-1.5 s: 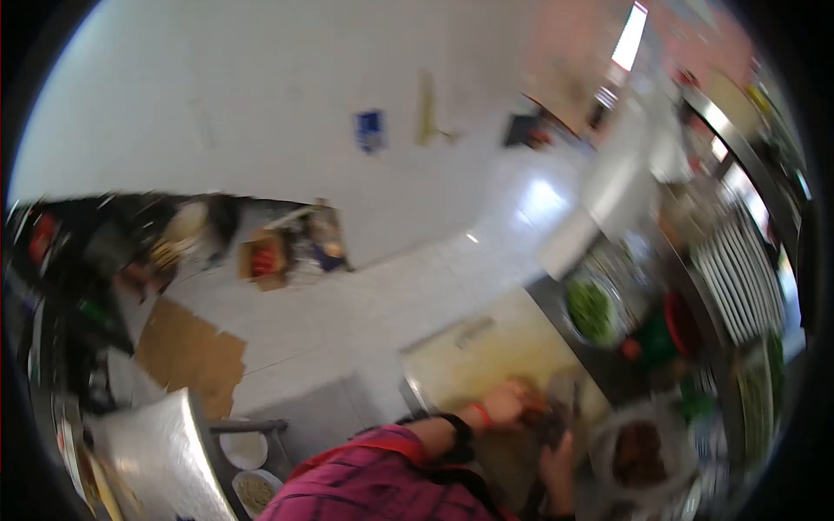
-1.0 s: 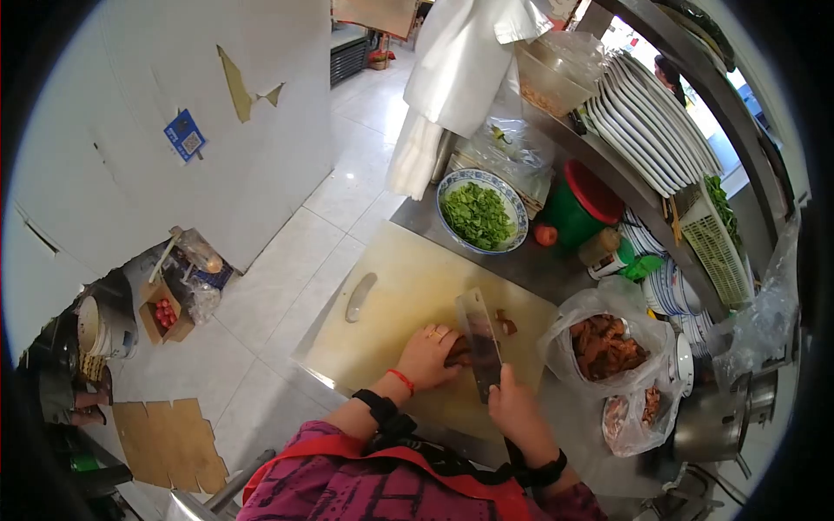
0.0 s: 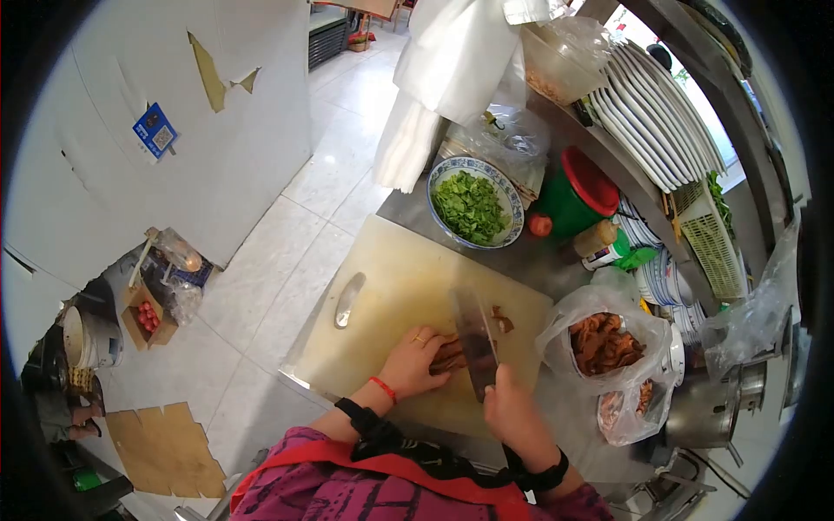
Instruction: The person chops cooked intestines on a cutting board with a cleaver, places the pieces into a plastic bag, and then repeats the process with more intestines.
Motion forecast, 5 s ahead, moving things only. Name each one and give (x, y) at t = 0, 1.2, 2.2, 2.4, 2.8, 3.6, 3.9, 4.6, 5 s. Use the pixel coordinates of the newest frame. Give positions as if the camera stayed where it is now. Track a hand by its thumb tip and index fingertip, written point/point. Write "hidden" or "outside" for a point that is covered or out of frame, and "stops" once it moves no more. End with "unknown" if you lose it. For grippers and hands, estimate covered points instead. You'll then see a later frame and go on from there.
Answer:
steel cleaver: (476, 344) (439, 319) (451, 341) (439, 363) (437, 327) (407, 331) (494, 375) (473, 390) (528, 397)
batch of chopped intestine pieces: (451, 354) (460, 343) (435, 352) (460, 344) (463, 346) (458, 344) (451, 344) (477, 348) (538, 382)
left hand: (447, 372)/(447, 339) (435, 379)/(438, 358) (424, 384)/(421, 358) (420, 383)/(418, 361) (419, 381)/(419, 363) (407, 383)/(408, 370) (435, 391)/(441, 336) (486, 384)/(490, 342) (545, 413)/(564, 377)
right hand: (489, 386)/(498, 371) (457, 371)/(466, 356) (464, 389)/(476, 371) (458, 408)/(467, 395) (446, 376)/(456, 361) (429, 382)/(437, 368) (495, 414)/(503, 397) (464, 413)/(472, 398) (513, 441)/(523, 427)

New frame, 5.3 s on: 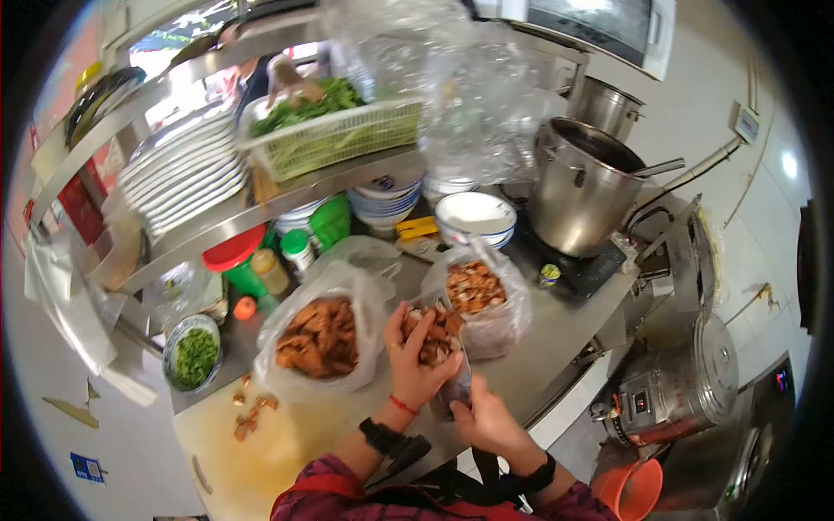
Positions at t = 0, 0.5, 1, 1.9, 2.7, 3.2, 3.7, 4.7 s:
steel cleaver: (451, 371) (518, 304) (563, 305) (574, 341) (550, 329) (369, 443) (328, 438) (304, 445)
batch of chopped intestine pieces: (433, 333) (482, 286) (480, 296) (457, 296) hidden hidden hidden hidden
left hand: (455, 356)/(431, 317) (483, 278)/(465, 263) (490, 265)/(481, 263) (425, 302)/(414, 296) (358, 356)/(347, 351) (264, 419)/(233, 383) (288, 455)/(284, 434) (313, 448)/(294, 426)
right hand: (452, 405)/(464, 386) (525, 334)/(533, 314) (566, 336)/(567, 325) (575, 370)/(578, 355) (550, 371)/(557, 345) (395, 466)/(391, 452) (346, 465)/(346, 452) (323, 478)/(327, 463)

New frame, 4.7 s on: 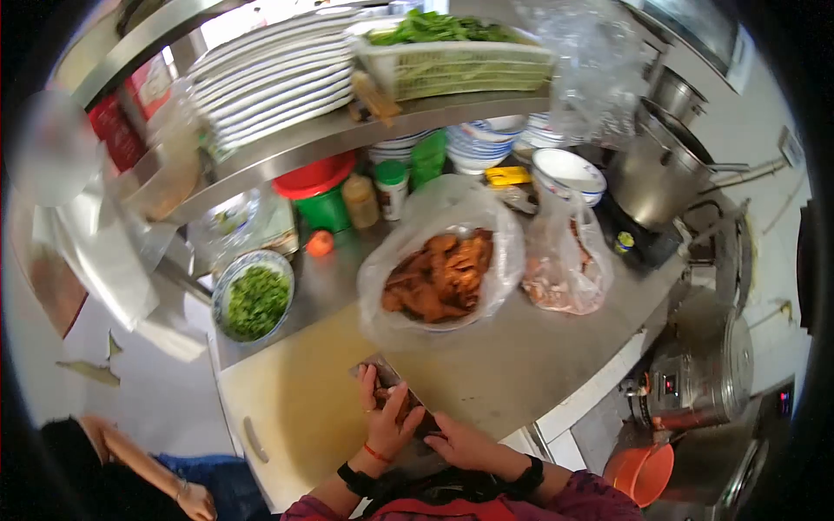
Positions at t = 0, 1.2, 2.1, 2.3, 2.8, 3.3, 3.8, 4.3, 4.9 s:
steel cleaver: (407, 401) (633, 266) (621, 281) (606, 292) (565, 318) (537, 342) (517, 340) (481, 334) (492, 316)
long cooked intestine: hidden hidden hidden (457, 262) (418, 267) (270, 294) (309, 389) (333, 385) (375, 295)
left hand: (422, 405)/(406, 381) (622, 238)/(618, 230) (576, 248)/(578, 232) (447, 283)/(447, 263) (378, 243)/(385, 235) (60, 182)/(88, 162) (160, 456)/(168, 452) (333, 373)/(326, 346) (374, 307)/(371, 277)
right hand: (429, 439)/(432, 422) (634, 279)/(631, 269) (637, 316)/(632, 301) (624, 325)/(621, 309) (590, 355)/(583, 339) (563, 381)/(557, 363) (546, 377)/(539, 360) (516, 370)/(512, 352) (525, 351)/(517, 338)

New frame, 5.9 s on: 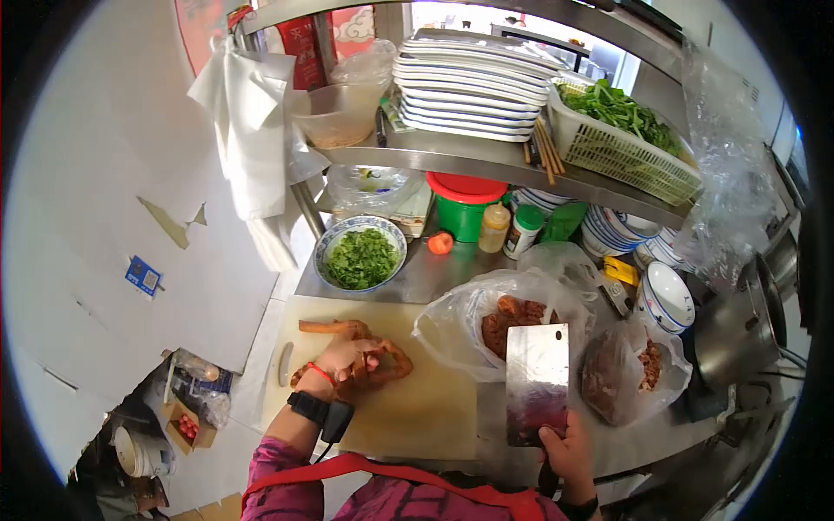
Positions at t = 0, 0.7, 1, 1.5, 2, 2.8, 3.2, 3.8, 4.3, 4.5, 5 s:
steel cleaver: (537, 384) (530, 405) (508, 405) (486, 431) (504, 440) (488, 427) (457, 415) (459, 401) (445, 392) (437, 411) (430, 409)
long cooked intestine: (369, 358) (356, 360) (361, 349) (365, 335) (367, 347) (361, 345) stops
left hand: (373, 335)/(377, 341) (334, 404)/(327, 382) (340, 376)/(334, 360) (353, 360)/(345, 336) (354, 316)/(357, 315) (421, 419)/(436, 398) (425, 426)/(442, 416) (422, 426)/(441, 413) (421, 426)/(432, 416) (410, 424)/(423, 416) (403, 425)/(417, 416)
right hand: (546, 429)/(546, 416) (534, 448)/(538, 434) (510, 451)/(515, 436) (482, 474)/(490, 460) (505, 483)/(510, 468) (498, 466)/(507, 454) (470, 456)/(479, 443) (467, 443)/(473, 435) (454, 436)/(461, 428) (450, 453)/(459, 444) (443, 450)/(452, 442)

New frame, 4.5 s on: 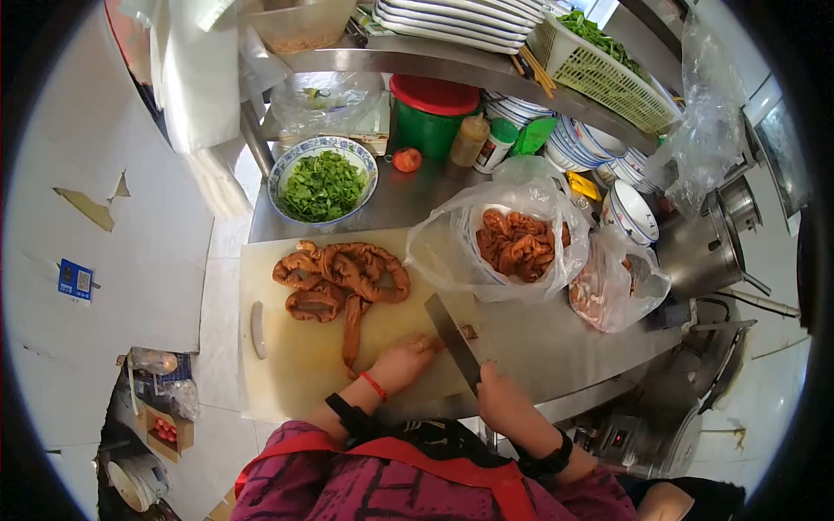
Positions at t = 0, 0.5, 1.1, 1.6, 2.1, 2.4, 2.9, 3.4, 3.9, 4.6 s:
steel cleaver: (453, 343) (446, 343) (434, 357) (423, 360) (421, 355) (422, 334) (403, 331) (400, 341) (418, 360) (411, 363)
left hand: (423, 364)/(433, 352) (416, 367)/(428, 354) (406, 372)/(414, 359) (388, 379)/(401, 358) (398, 371)/(411, 357) (396, 373)/(406, 360) (395, 376)/(406, 364) (400, 378)/(406, 369) (382, 378)/(395, 367) (372, 382)/(378, 370)
right hand: (480, 385)/(486, 374) (472, 383)/(479, 373) (462, 396)/(468, 385) (452, 398)/(459, 389) (461, 394)/(460, 383) (452, 377)/(453, 367) (430, 373)/(437, 363) (441, 387)/(440, 375) (452, 401)/(459, 390) (446, 407)/(452, 392)

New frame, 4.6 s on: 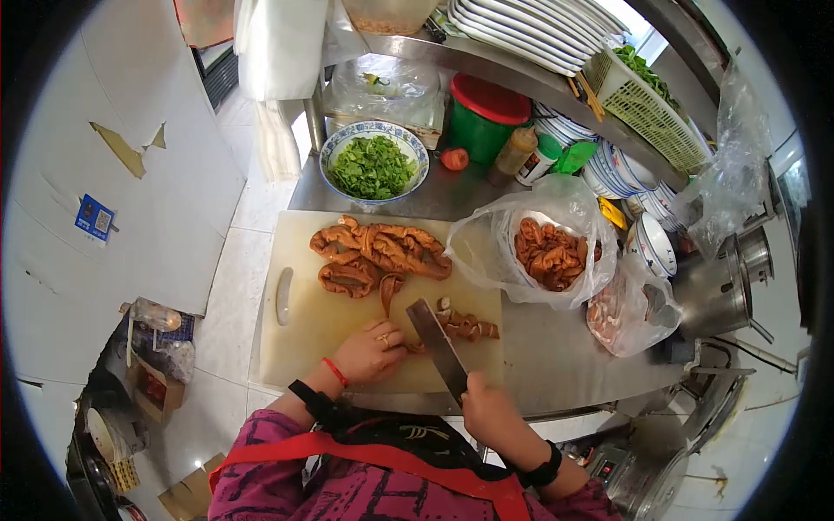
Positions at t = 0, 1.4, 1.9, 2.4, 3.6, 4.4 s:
steel cleaver: (438, 349) (500, 356) (650, 358) (672, 343) (685, 352) (637, 361)
small batch of sliced intestine pieces: (467, 327) (500, 330) (668, 322) (666, 306) (672, 310) hidden
left hand: (394, 364)/(403, 352) (504, 343)/(505, 318) (663, 337)/(666, 323) (675, 315)/(671, 308) (662, 242)/(663, 244) (609, 358)/(611, 343)
right hand: (465, 397)/(474, 383) (497, 389)/(508, 377) (644, 375)/(649, 370) (668, 352)/(669, 343) (680, 373)/(682, 364) (630, 398)/(626, 386)

